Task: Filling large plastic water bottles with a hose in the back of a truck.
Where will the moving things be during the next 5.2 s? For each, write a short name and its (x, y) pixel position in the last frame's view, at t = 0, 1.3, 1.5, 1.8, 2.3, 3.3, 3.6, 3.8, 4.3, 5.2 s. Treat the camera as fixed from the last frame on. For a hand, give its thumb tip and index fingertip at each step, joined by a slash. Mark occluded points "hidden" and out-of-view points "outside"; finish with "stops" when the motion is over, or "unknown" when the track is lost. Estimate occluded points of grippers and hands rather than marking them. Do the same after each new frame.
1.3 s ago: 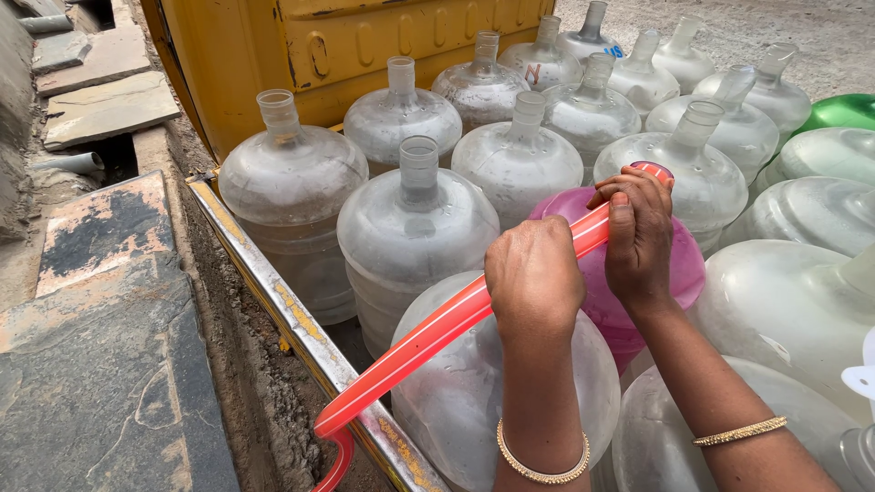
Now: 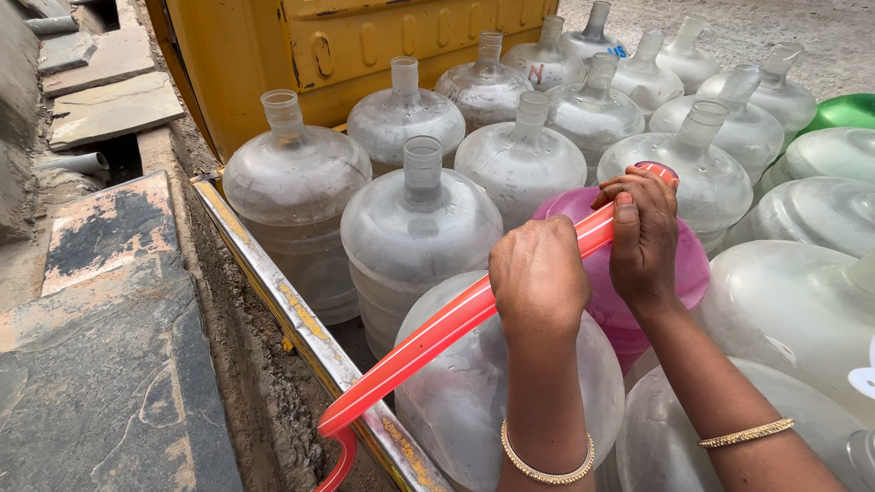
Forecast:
left hand: (557, 262)/(562, 256) (555, 261)/(561, 254) (556, 262)/(561, 255) (557, 261)/(562, 254) (557, 262)/(561, 256) (558, 259)/(562, 255) (559, 257)/(563, 254) (559, 258)/(563, 255) (558, 257)/(562, 253) (580, 266)/(562, 256)

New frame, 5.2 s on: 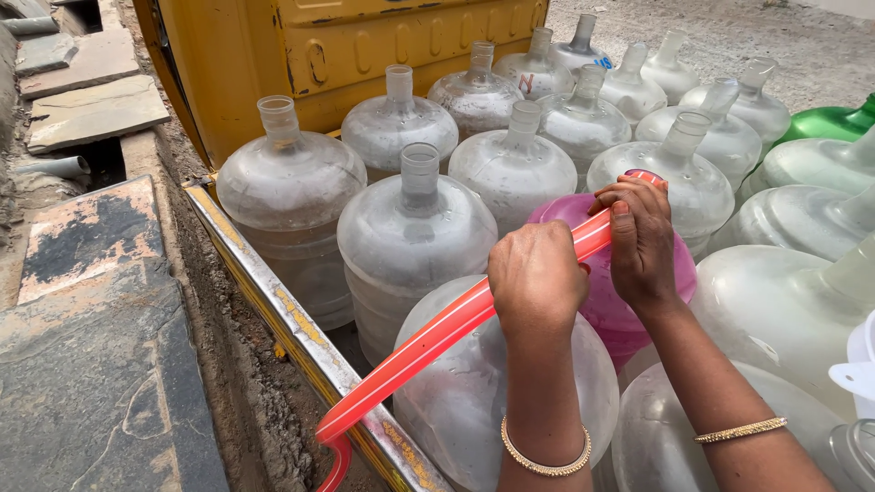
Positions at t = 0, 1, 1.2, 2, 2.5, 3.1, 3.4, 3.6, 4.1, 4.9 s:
left hand: (576, 268)/(559, 259) (558, 273)/(560, 260) stops

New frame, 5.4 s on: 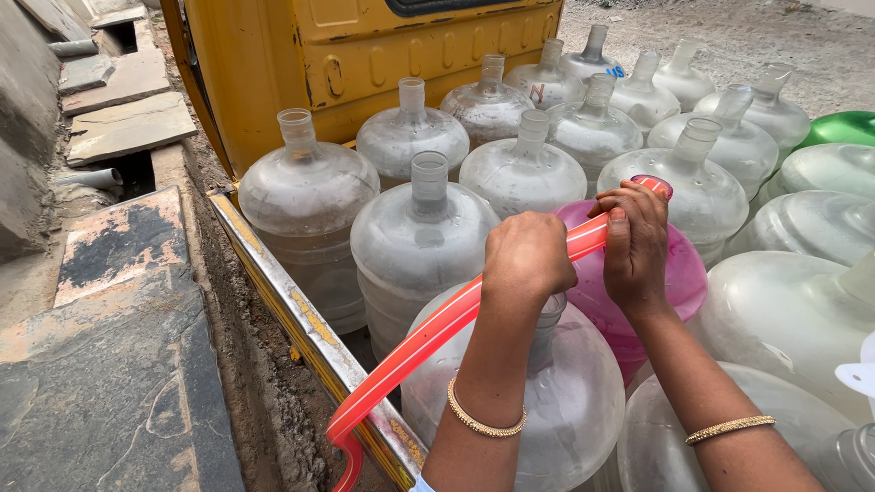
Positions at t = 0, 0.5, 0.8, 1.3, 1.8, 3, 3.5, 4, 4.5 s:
right hand: (620, 211)/(597, 213) (617, 212)/(595, 214) (617, 212)/(594, 213) (615, 211)/(593, 213) (617, 211)/(594, 213) (599, 253)/(594, 211) (592, 236)/(598, 208) stops

